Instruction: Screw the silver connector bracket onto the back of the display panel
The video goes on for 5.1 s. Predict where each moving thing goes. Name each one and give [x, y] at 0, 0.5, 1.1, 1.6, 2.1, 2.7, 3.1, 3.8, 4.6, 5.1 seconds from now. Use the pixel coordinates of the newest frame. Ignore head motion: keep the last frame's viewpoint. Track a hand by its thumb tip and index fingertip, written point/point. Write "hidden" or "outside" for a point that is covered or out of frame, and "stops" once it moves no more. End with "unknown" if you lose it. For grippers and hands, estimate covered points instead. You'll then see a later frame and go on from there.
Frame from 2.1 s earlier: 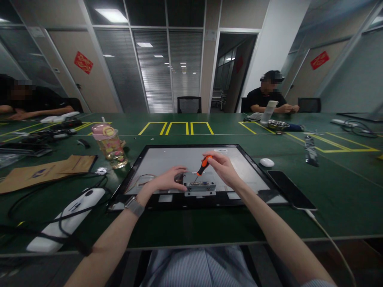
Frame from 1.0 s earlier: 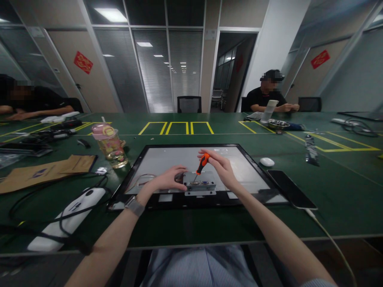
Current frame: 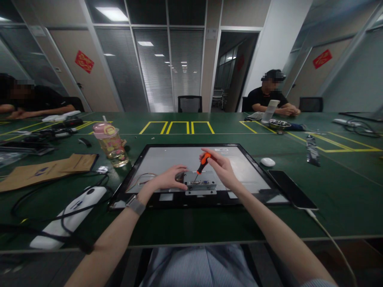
right hand: [209, 159]/[202, 150] [210, 156]/[205, 153] [210, 157]/[204, 151] [209, 157]/[205, 150] [207, 161]/[202, 150] [206, 161]/[202, 153] [207, 160]/[202, 151] [205, 162]/[200, 156] [202, 167]/[201, 159] [203, 165]/[202, 159]

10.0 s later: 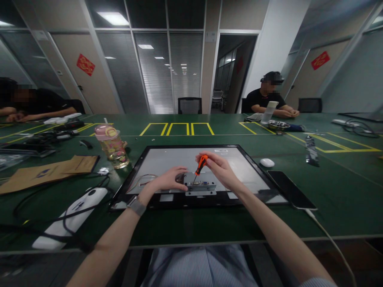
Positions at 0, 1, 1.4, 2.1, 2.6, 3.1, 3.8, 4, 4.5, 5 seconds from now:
orange and black screwdriver: [200, 167] [201, 167] [201, 168] [202, 172] [202, 172] [201, 170] [199, 170] [200, 170] [208, 161] [213, 167]
right hand: [207, 160]/[200, 155] [205, 163]/[201, 154] [207, 163]/[200, 152] [204, 165]/[201, 164] [204, 165]/[202, 163] [205, 163]/[201, 157] [203, 165]/[197, 159] [203, 166]/[199, 158] [214, 155]/[211, 147] [209, 161]/[210, 153]

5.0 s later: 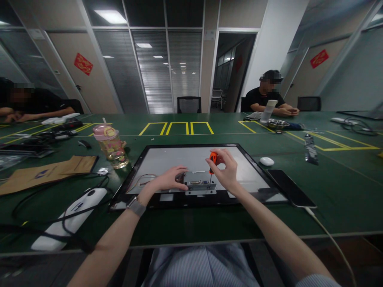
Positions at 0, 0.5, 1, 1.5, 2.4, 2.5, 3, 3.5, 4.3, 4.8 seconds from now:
right hand: [209, 160]/[209, 152] [214, 156]/[208, 155] [215, 153]/[212, 160] [214, 152]/[213, 156] [212, 156]/[206, 157] [208, 160]/[206, 160] [209, 166]/[203, 157] [216, 162]/[210, 157] [219, 158]/[210, 153] [217, 158]/[211, 149]

